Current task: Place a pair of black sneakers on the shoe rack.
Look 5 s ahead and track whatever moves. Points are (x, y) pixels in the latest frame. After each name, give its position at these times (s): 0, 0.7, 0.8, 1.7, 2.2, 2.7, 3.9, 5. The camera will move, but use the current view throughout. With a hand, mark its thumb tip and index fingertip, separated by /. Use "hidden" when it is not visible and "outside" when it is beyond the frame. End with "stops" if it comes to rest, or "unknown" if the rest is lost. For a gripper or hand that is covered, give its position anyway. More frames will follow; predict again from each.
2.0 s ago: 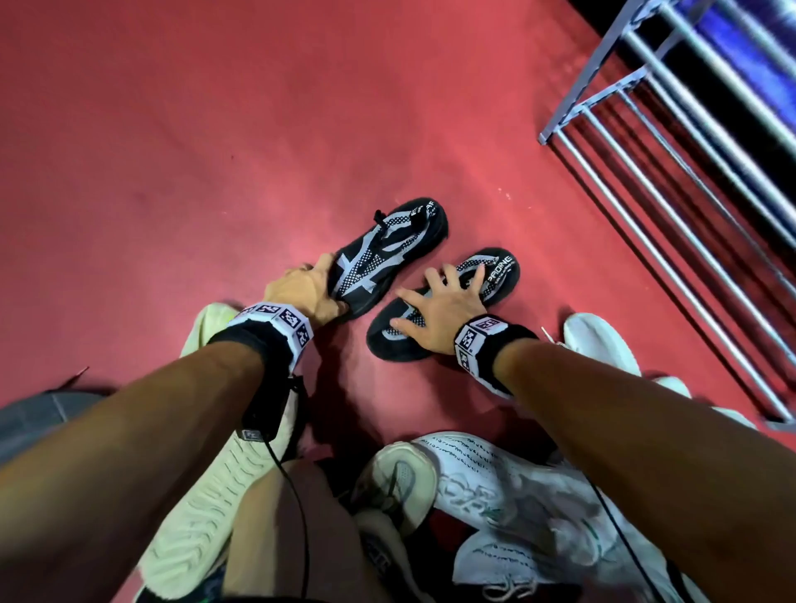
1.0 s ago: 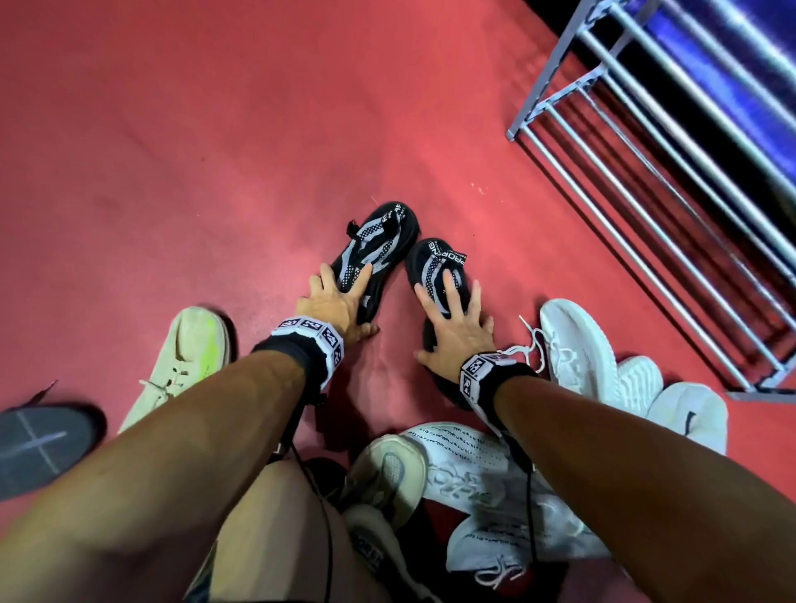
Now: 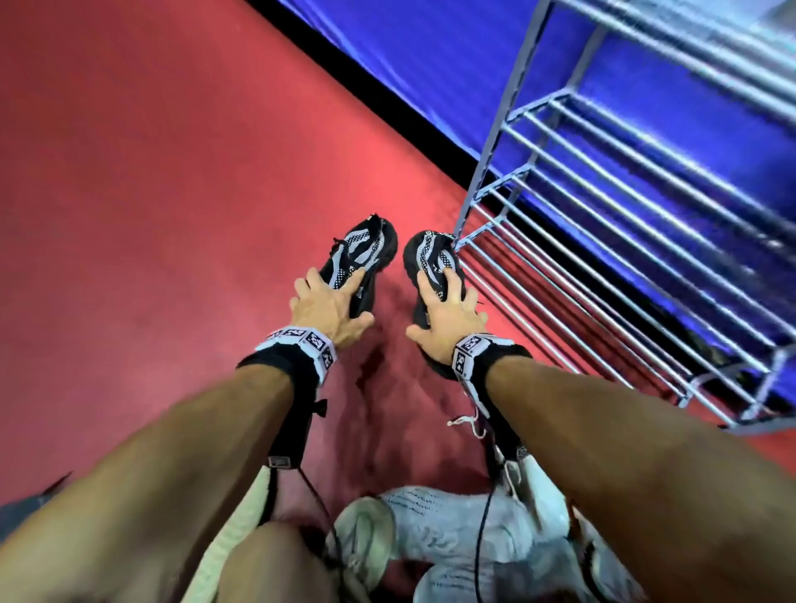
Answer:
black sneaker with white pattern: (354, 267) (518, 198) (548, 207) (682, 237) (702, 241) (705, 248) stops
black sneaker with white pattern: (437, 292) (657, 244) (691, 261) outside outside outside stops
left hand: (368, 311)/(358, 264) (556, 256)/(560, 199) (593, 264)/(598, 209) (723, 299)/(747, 239) (765, 288)/(777, 242) (752, 302)/(739, 232) (765, 294)/(767, 232) (772, 290)/(750, 231)
right hand: (408, 328)/(422, 274) (614, 282)/(650, 219) (645, 296)/(685, 235) (741, 317)/outside (781, 319)/outside (776, 323)/outside (795, 312)/(793, 289) (768, 313)/outside

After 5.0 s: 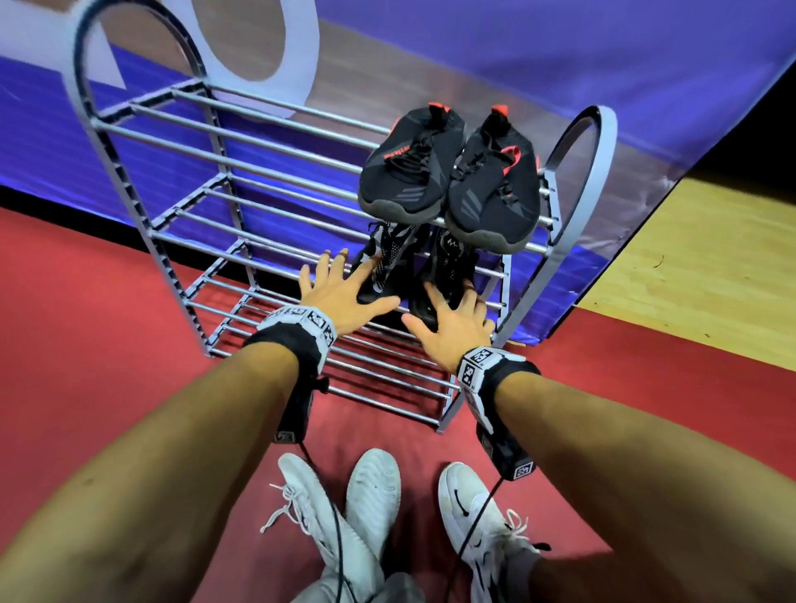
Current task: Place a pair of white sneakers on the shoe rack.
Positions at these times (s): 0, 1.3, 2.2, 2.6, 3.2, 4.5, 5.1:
white knit sneaker: (326, 522) (300, 518) (167, 533) (165, 551) (248, 506) (121, 569) (117, 580)
white knit sneaker: (373, 502) (373, 502) (373, 502) (373, 502) (361, 523) (196, 511) (202, 510)
left hand: (398, 297)/(375, 255) (259, 522)/(243, 477) (183, 485)/(149, 488) (199, 515)/(137, 497) (276, 514)/(233, 472) (156, 593)/(117, 579) outside/(125, 571)
right hand: (405, 314)/(427, 280) (310, 543)/(324, 470) (218, 530)/(193, 475) (241, 538)/(221, 495) (338, 509)/(381, 463) (188, 516)/(172, 458) (205, 564)/(214, 481)

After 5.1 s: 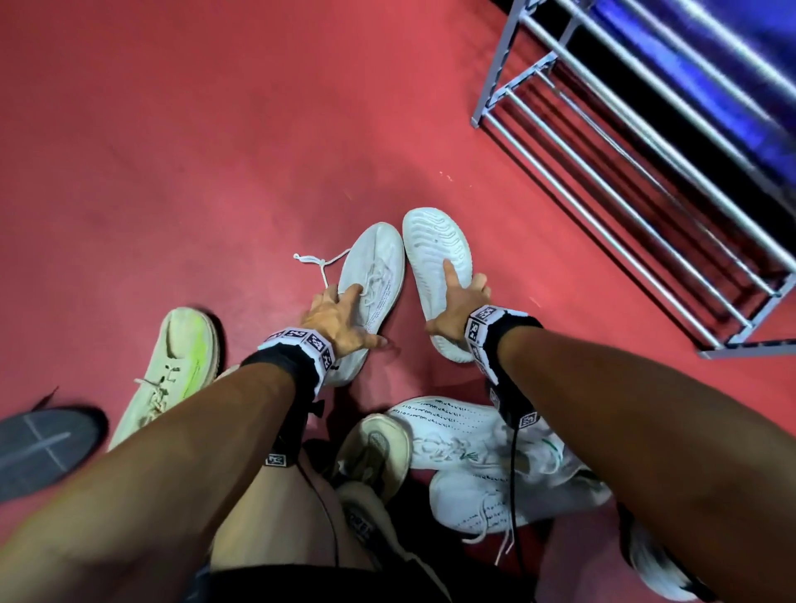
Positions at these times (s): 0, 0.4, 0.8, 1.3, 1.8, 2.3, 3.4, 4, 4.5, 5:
white knit sneaker: (366, 296) (384, 293) (382, 295) (383, 299) (385, 288) (422, 273) (443, 277) (442, 286) (449, 265) (436, 272)
white knit sneaker: (442, 281) (461, 267) (500, 270) (500, 272) (499, 279) (517, 271) (346, 293) (364, 288) (369, 283) (398, 305)
left hand: (392, 344)/(360, 291) (404, 332)/(380, 280) (388, 315)/(373, 274) (372, 297)/(365, 289) (399, 327)/(386, 284) (433, 322)/(417, 265) (317, 280)/(294, 253) (399, 291)/(372, 258) (410, 298)/(376, 250) (416, 304)/(388, 286)
right hand: (421, 327)/(448, 260) (465, 292)/(470, 245) (464, 288)/(522, 259) (464, 324)/(496, 268) (466, 338)/(481, 271) (483, 317)/(483, 268) (347, 321)/(354, 280) (409, 307)/(439, 257) (456, 310)/(443, 250) (443, 308)/(431, 260)

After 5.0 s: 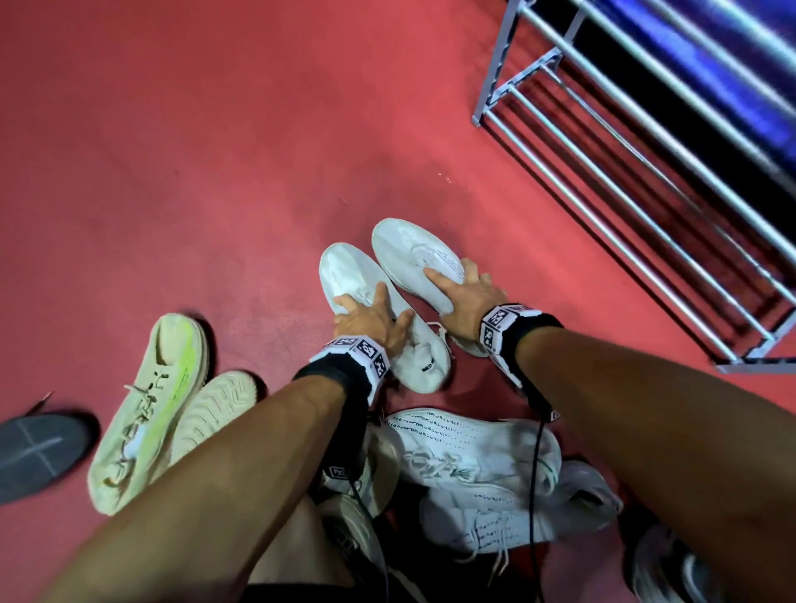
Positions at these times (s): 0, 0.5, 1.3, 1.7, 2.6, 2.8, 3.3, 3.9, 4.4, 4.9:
white knit sneaker: (429, 280) (433, 286) (435, 232) (427, 228) (402, 231) (399, 233) (411, 228) (402, 224) stops
white knit sneaker: (383, 317) (378, 320) (434, 297) (437, 300) (493, 327) (492, 327) (493, 328) (491, 325) (496, 266) (495, 259)
left hand: (409, 313)/(382, 293) (377, 288)/(366, 251) (421, 273)/(414, 220) (404, 274)/(393, 243) (431, 285)/(440, 229) (434, 280)/(436, 252) (411, 232)/(397, 232) (416, 253)/(390, 213) (419, 249)/(406, 211) (416, 261)/(400, 210)
right hand: (437, 317)/(425, 267) (384, 381)/(419, 287) (500, 309)/(461, 252) (452, 313)/(449, 252) (466, 329)/(474, 304) (470, 328)/(472, 300) (460, 313)/(466, 277) (455, 320)/(499, 258) (465, 310)/(486, 242) (474, 291)/(484, 237)

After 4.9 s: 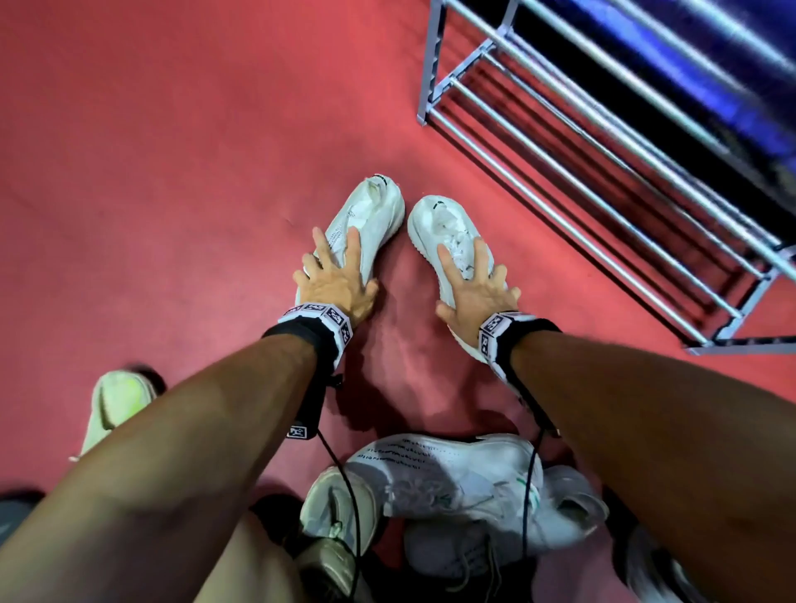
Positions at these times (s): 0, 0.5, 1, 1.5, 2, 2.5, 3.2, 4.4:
white knit sneaker: (353, 242) (305, 150) outside hidden hidden hidden hidden hidden
white knit sneaker: (455, 267) (466, 158) outside hidden hidden hidden hidden hidden
left hand: (374, 278)/(349, 227) (340, 197)/(317, 124) outside unknown
right hand: (437, 303)/(441, 246) (440, 226)/(445, 133) outside unknown

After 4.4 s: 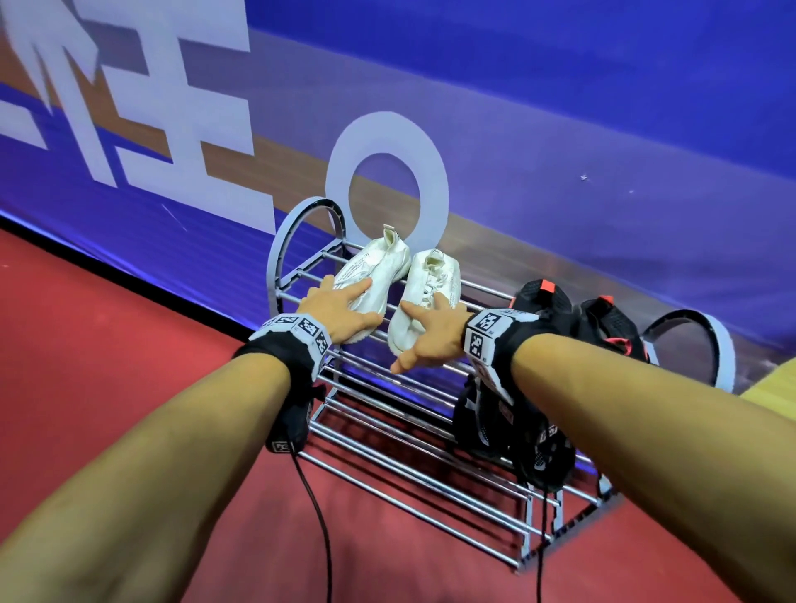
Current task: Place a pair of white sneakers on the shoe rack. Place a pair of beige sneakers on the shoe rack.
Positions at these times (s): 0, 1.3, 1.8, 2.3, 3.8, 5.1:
white knit sneaker: (424, 301) (421, 296) (421, 297) (436, 312) hidden hidden
left hand: (378, 319)/(368, 278) (380, 310)/(374, 278) (372, 291)/(373, 274) (369, 326)/(350, 289) outside outside
right hand: (392, 369)/(407, 300) (386, 350)/(401, 299) (385, 348)/(407, 298) (439, 342)/(440, 293) outside outside

